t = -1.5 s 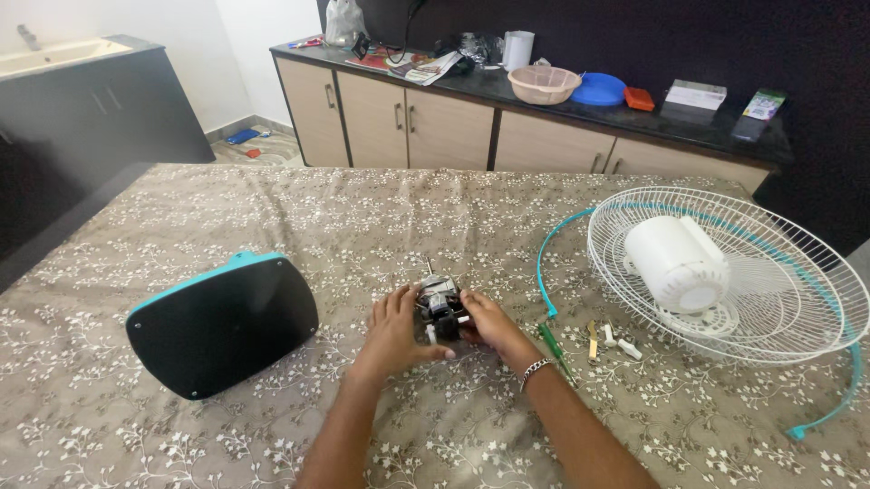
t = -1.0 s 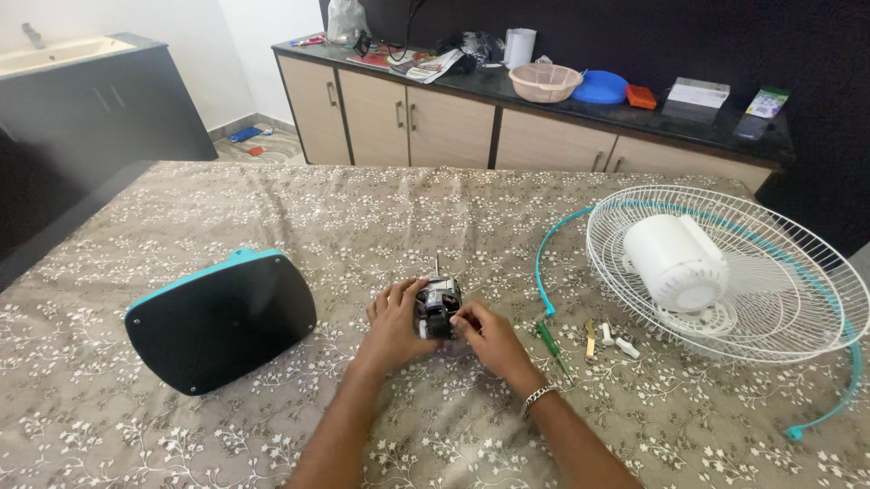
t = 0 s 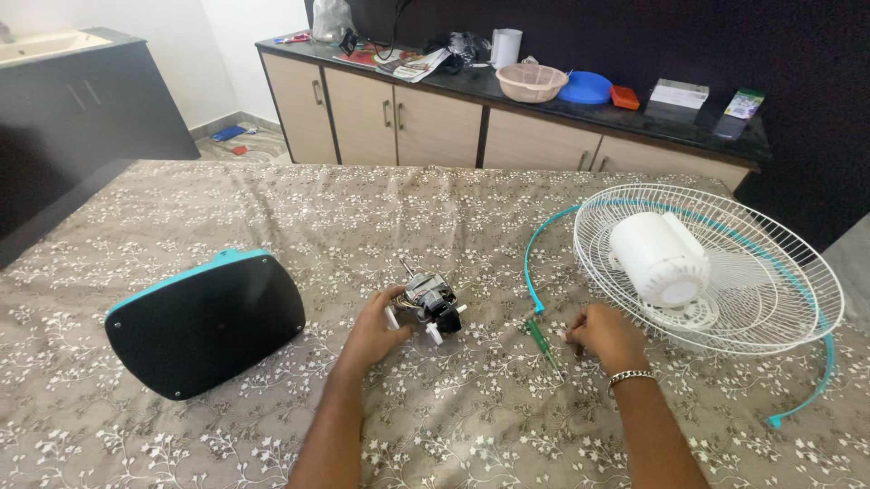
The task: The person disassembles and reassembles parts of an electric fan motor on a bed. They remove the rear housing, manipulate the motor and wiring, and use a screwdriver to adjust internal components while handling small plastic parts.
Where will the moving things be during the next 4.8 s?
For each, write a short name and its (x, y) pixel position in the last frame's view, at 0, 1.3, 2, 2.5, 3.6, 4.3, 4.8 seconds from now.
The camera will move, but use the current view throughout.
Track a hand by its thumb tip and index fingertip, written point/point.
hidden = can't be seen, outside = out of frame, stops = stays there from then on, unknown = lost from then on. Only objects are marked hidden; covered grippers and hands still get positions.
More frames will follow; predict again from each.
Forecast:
left hand: (411, 335)/(405, 289) (422, 343)/(403, 284) (420, 329)/(421, 280) (421, 327)/(425, 281) (418, 321)/(406, 273) (431, 330)/(413, 274) (438, 341)/(425, 277)
right hand: (570, 337)/(577, 336) (560, 356)/(558, 353) (495, 302)/(493, 299) (475, 308)/(472, 308) (470, 317)/(461, 313) (466, 319)/(459, 316) (462, 312)/(465, 307)

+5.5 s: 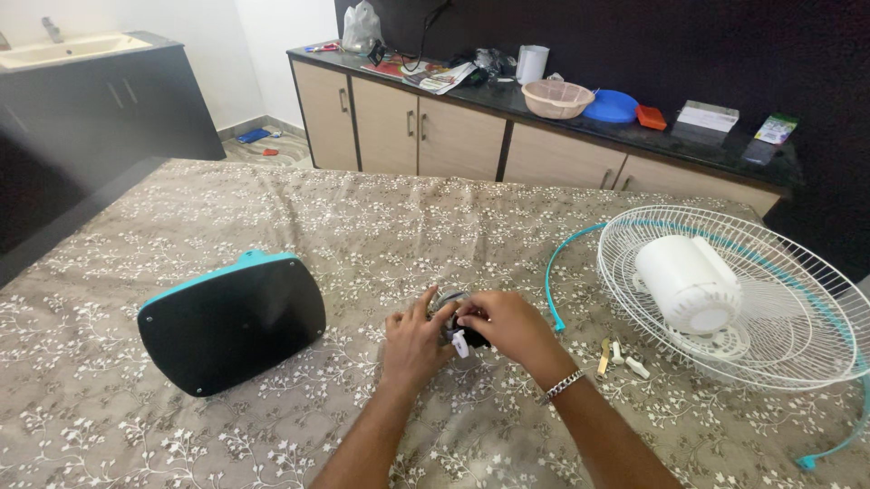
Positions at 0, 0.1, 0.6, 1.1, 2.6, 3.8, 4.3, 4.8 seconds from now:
right hand: (465, 322)/(464, 315) (467, 312)/(469, 303) (467, 321)/(468, 313) (473, 325)/(467, 326) (480, 287)/(492, 288) (484, 330)/(496, 314) (472, 343)/(487, 325) (470, 341)/(487, 323)

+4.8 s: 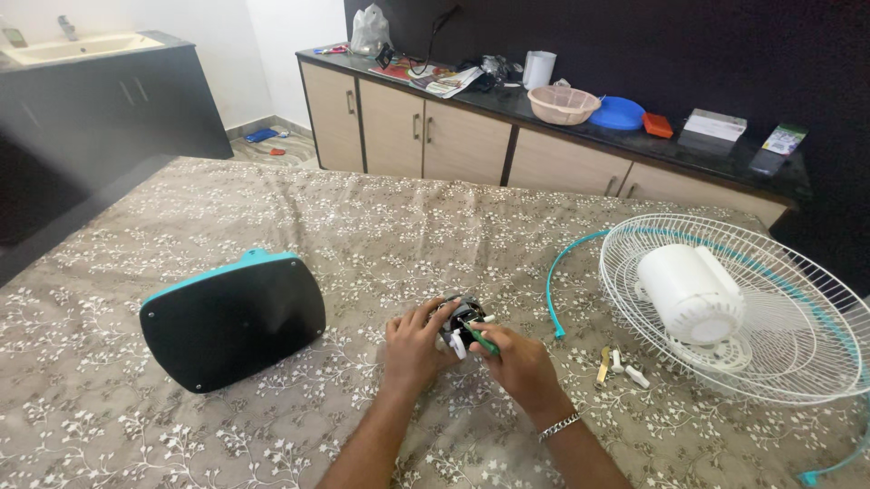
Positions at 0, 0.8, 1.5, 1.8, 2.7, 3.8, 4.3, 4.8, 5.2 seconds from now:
right hand: (471, 347)/(488, 329) (472, 347)/(486, 328) (472, 345)/(481, 327) (483, 348)/(473, 322) (465, 358)/(454, 341) (471, 354)/(463, 342) (477, 350)/(468, 340) (482, 351)/(475, 334) (473, 360)/(469, 338)

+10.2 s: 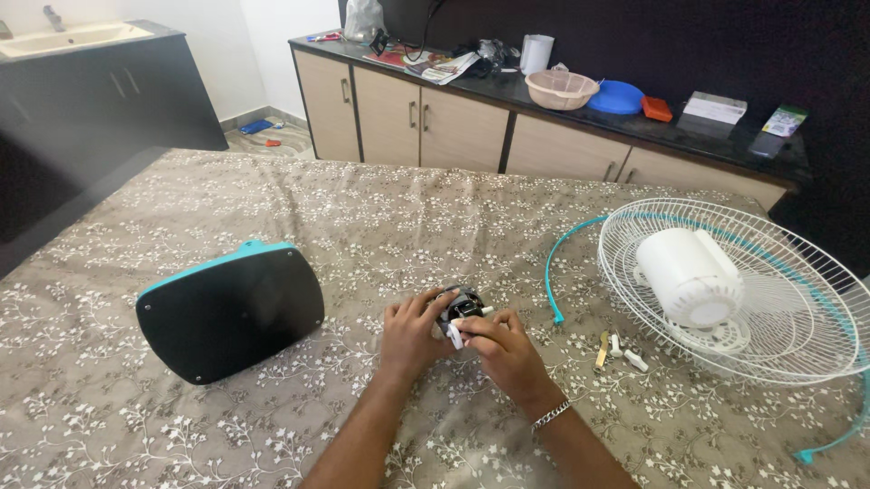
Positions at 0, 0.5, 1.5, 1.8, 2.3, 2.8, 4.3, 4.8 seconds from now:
fan motor with white bracket: (461, 308) (463, 309) (472, 331) (475, 336) (453, 329) (456, 323) (455, 325) (462, 334)
green-handled screwdriver: hidden hidden (535, 328) (533, 331) (530, 336) (526, 343) stops
left hand: (455, 344)/(454, 291) (457, 348)/(454, 290) (455, 356)/(468, 311) (448, 355)/(464, 306) (425, 324)/(405, 280) (416, 308)/(411, 296) (417, 307)/(428, 319) (410, 311)/(424, 329)
right hand: (475, 343)/(471, 341) (464, 341)/(475, 336) (522, 329)/(535, 317) (505, 337)/(496, 296) (473, 368)/(483, 317) (476, 353)/(489, 316) (592, 356)/(598, 346) (622, 317)/(604, 326)

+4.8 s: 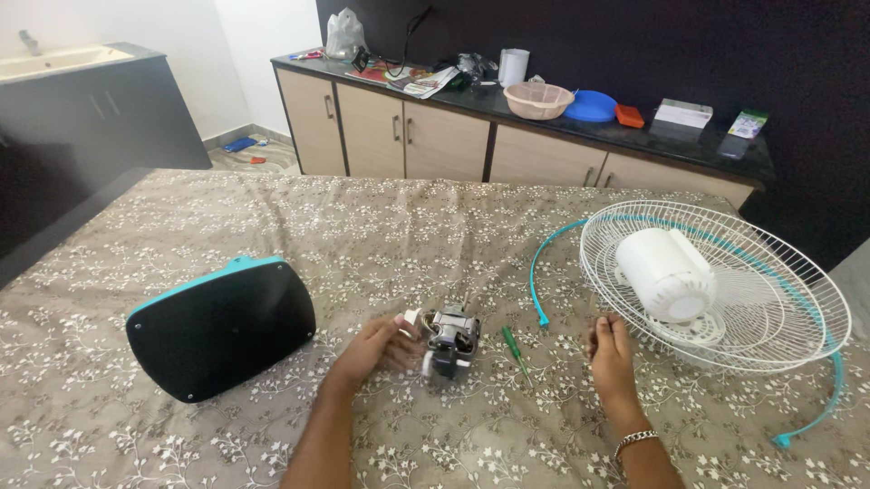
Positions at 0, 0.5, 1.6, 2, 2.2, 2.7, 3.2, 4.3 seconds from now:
fan motor with white bracket: (450, 340) (453, 342) (454, 340) (456, 324) (454, 320) (451, 311) (458, 317) (458, 317)
flat brass link strip: (569, 344) (555, 342) (540, 340) (534, 338) (522, 334) (482, 319) (501, 312) (485, 326)
left hand: (398, 320)/(413, 337) (401, 324)/(400, 310) (445, 358)/(435, 314) (456, 334)/(429, 303) (454, 327)/(424, 305) (443, 315)/(429, 280) (455, 325)/(479, 326) (455, 338)/(476, 317)
right hand: (601, 315)/(586, 325) (566, 349)/(560, 335) (532, 344)/(532, 345) (523, 336)/(514, 334) (515, 344)/(504, 341) (496, 316)/(481, 322) (501, 317)/(490, 323) (495, 316)/(495, 315)

